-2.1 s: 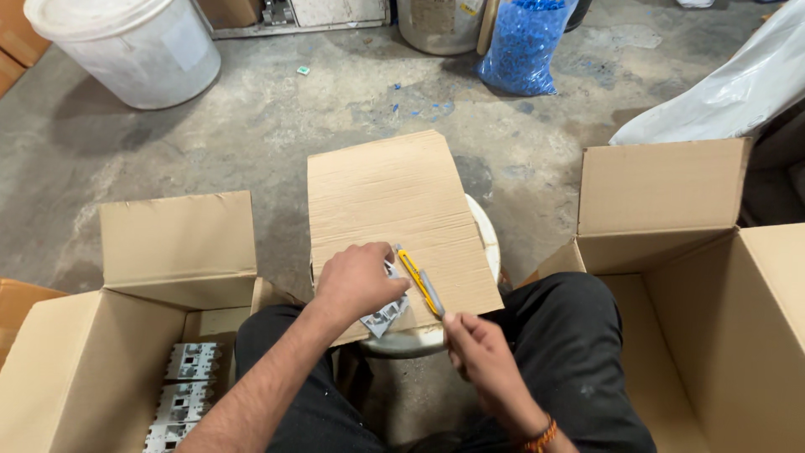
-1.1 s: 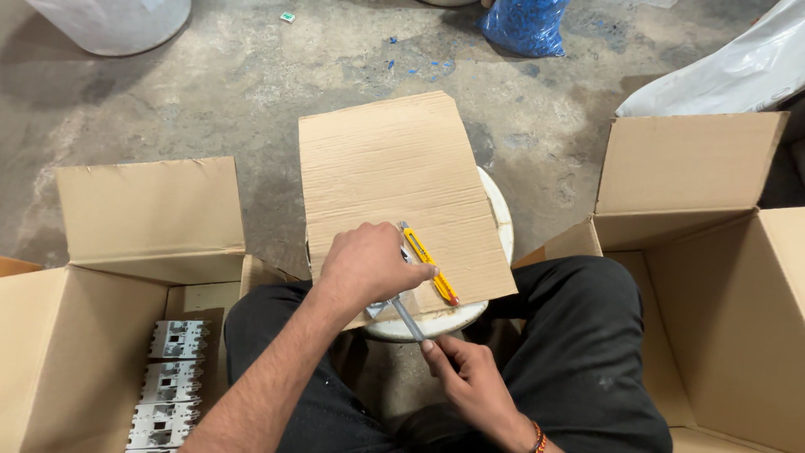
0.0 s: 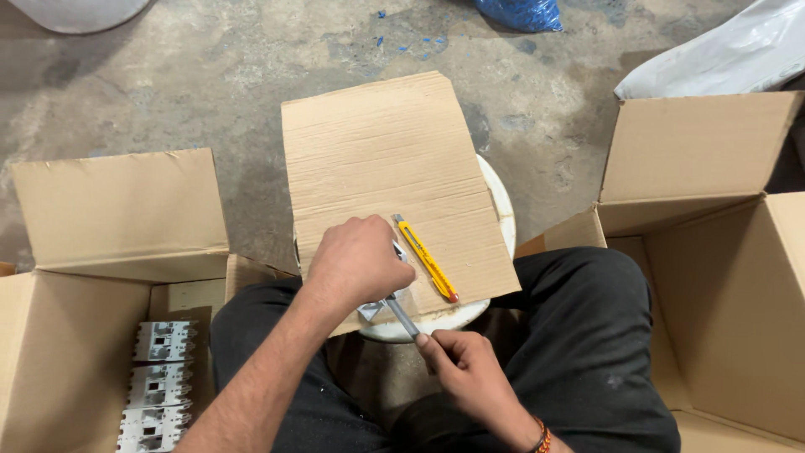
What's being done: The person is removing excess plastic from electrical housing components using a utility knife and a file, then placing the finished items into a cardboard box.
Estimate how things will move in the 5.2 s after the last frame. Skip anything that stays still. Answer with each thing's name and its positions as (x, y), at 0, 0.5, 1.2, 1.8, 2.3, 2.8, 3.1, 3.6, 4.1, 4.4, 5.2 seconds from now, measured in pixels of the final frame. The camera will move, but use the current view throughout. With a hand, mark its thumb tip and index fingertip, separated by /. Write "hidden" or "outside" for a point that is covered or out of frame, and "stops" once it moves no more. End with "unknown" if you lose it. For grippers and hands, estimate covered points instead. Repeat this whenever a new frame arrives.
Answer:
grey plastic breaker housing: (381, 289) (378, 290) (374, 285) (392, 250) (400, 277) (394, 260) (401, 246) (393, 276) (396, 277) (401, 289) (399, 268)
flat metal file with wooden handle: (415, 333) (412, 334) (424, 378) (421, 370) (427, 361) (431, 342) (431, 345) (428, 344) (425, 325) (426, 324) (419, 312)
left hand: (393, 270)/(379, 264) (396, 272)/(376, 263) (400, 274)/(379, 256) (412, 253)/(395, 212) (408, 283)/(385, 237) (386, 274)/(383, 229) (406, 250)/(390, 221) (415, 284)/(403, 252) (427, 289)/(403, 253) (462, 257)/(395, 226) (442, 264)/(409, 259)
right hand: (416, 334)/(432, 363) (411, 331)/(425, 361) (427, 377)/(452, 401) (425, 376)/(448, 393) (433, 368)/(455, 386) (435, 350)/(456, 375) (435, 352)/(452, 381) (434, 354)/(449, 381) (428, 328)/(443, 361) (429, 327)/(444, 358) (421, 314)/(436, 346)

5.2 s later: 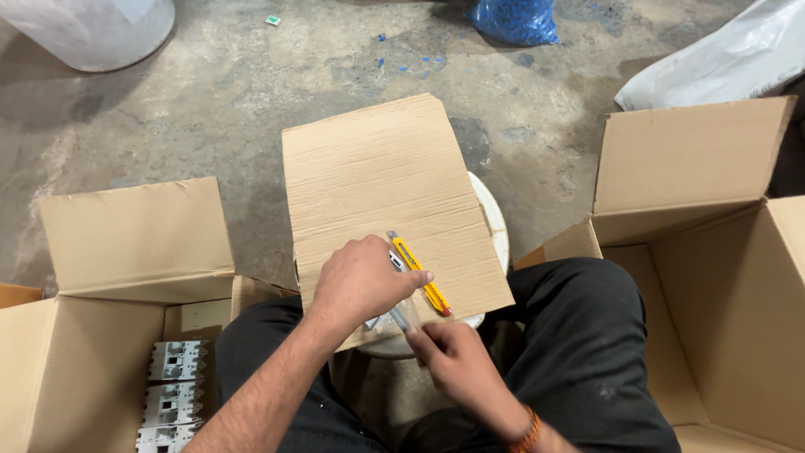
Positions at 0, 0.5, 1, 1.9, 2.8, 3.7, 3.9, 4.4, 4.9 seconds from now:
grey plastic breaker housing: (385, 289) (388, 292) (386, 292) (382, 294) (379, 296) (376, 299) (376, 301) (373, 304) (384, 296)
flat metal file with wooden handle: (409, 331) (408, 327) (404, 325) (413, 341) (397, 325) (431, 372) (433, 365) (434, 265) (437, 254)
left hand: (426, 284)/(396, 280) (408, 286)/(389, 276) (397, 285)/(382, 279) (394, 284)/(382, 279) (392, 288)/(379, 278) (395, 284)/(377, 274) (395, 285)/(376, 275) (399, 286)/(380, 275) (402, 300)/(381, 278)
right hand: (410, 333)/(425, 365) (409, 331)/(423, 363) (408, 332)/(422, 364) (414, 342)/(428, 374) (400, 329)/(414, 360) (436, 383)/(464, 405) (440, 372)/(462, 397) (439, 269)/(452, 273) (417, 276)/(431, 272)

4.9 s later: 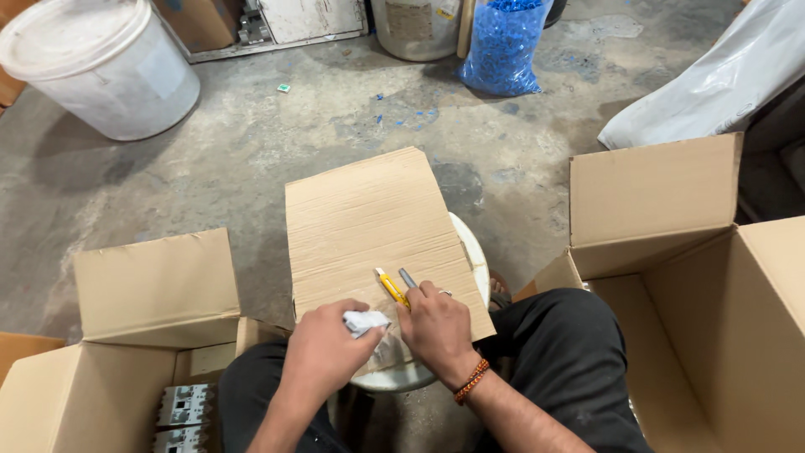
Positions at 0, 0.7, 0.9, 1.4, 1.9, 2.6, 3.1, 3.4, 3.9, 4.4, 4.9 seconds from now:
grey plastic breaker housing: (364, 327) (326, 422) (329, 433) outside outside (277, 440) (273, 442) stops
flat metal file with wooden handle: (414, 287) (415, 312) stops
yellow utility knife: (399, 294) (398, 364) (404, 367) (389, 389) (369, 402) (370, 411) (369, 414) (371, 423) (368, 416) stops
left hand: (378, 329)/(362, 311) (273, 415)/(299, 390) (273, 430)/(305, 405) outside/(381, 442) outside/(282, 408) (277, 444)/(288, 407) (285, 448)/(287, 407) (288, 451)/(284, 406) (280, 446)/(284, 406) (277, 449)/(278, 399) (289, 447)/(280, 400)
right hand: (397, 308)/(411, 305) (394, 365)/(385, 375) (390, 375)/(386, 381) (368, 414)/(376, 414) (365, 411)/(352, 394) (356, 422)/(359, 404) (356, 425)/(359, 408) (363, 435)/(365, 422) (356, 429)/(356, 414) (367, 424)/(368, 405) (360, 427)/(360, 412)

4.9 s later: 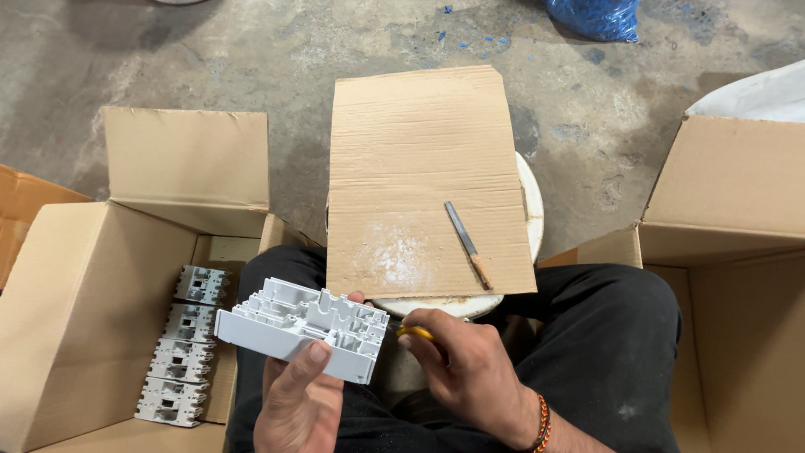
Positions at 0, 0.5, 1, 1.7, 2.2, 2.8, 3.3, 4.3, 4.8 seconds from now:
grey plastic breaker housing: (303, 328) (307, 330) (325, 336) (340, 371) (346, 411) (348, 406) (350, 404) (317, 373) (332, 381)
yellow utility knife: (419, 332) (430, 339) (439, 335) (408, 329) (372, 384) (375, 384) (377, 383) (406, 336) (375, 367)
left hand: (326, 344)/(315, 296) (320, 342)/(321, 297) (337, 346)/(336, 303) (306, 350)/(365, 336) (329, 363)/(381, 378) (333, 357)/(374, 392) (337, 355)/(376, 395) (318, 423)/(338, 327) (373, 414)/(348, 325)
right hand: (402, 343)/(406, 328) (405, 346)/(410, 327) (427, 336)/(422, 321) (425, 338)/(407, 320) (400, 388)/(375, 376) (396, 385)/(375, 372) (397, 389)/(379, 378) (416, 351)/(403, 334) (397, 388)/(390, 365)

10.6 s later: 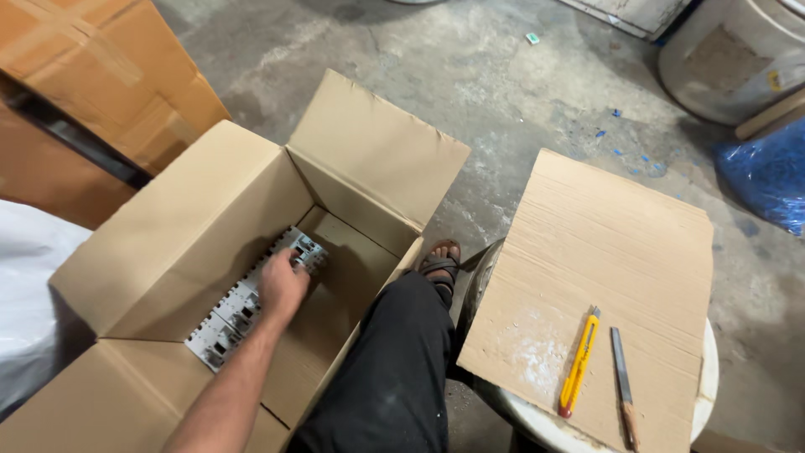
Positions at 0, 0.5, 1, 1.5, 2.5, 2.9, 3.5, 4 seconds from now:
grey plastic breaker housing: (299, 253) (299, 251) (393, 260) outside outside (483, 441) (471, 428) (667, 452)
flat metal file with wooden handle: (624, 388) (624, 388) (624, 388) (624, 388) (624, 388) (624, 388) (631, 391) (632, 415)
yellow utility knife: (580, 361) (580, 361) (580, 361) (580, 361) (596, 358) (667, 369) (682, 390) (682, 390)
left hand: (303, 267)/(295, 255) (294, 253)/(294, 251) (370, 287)/(370, 251) outside (472, 413)/(499, 433) (452, 410)/(475, 410) (436, 398)/(464, 399) outside/(667, 406)

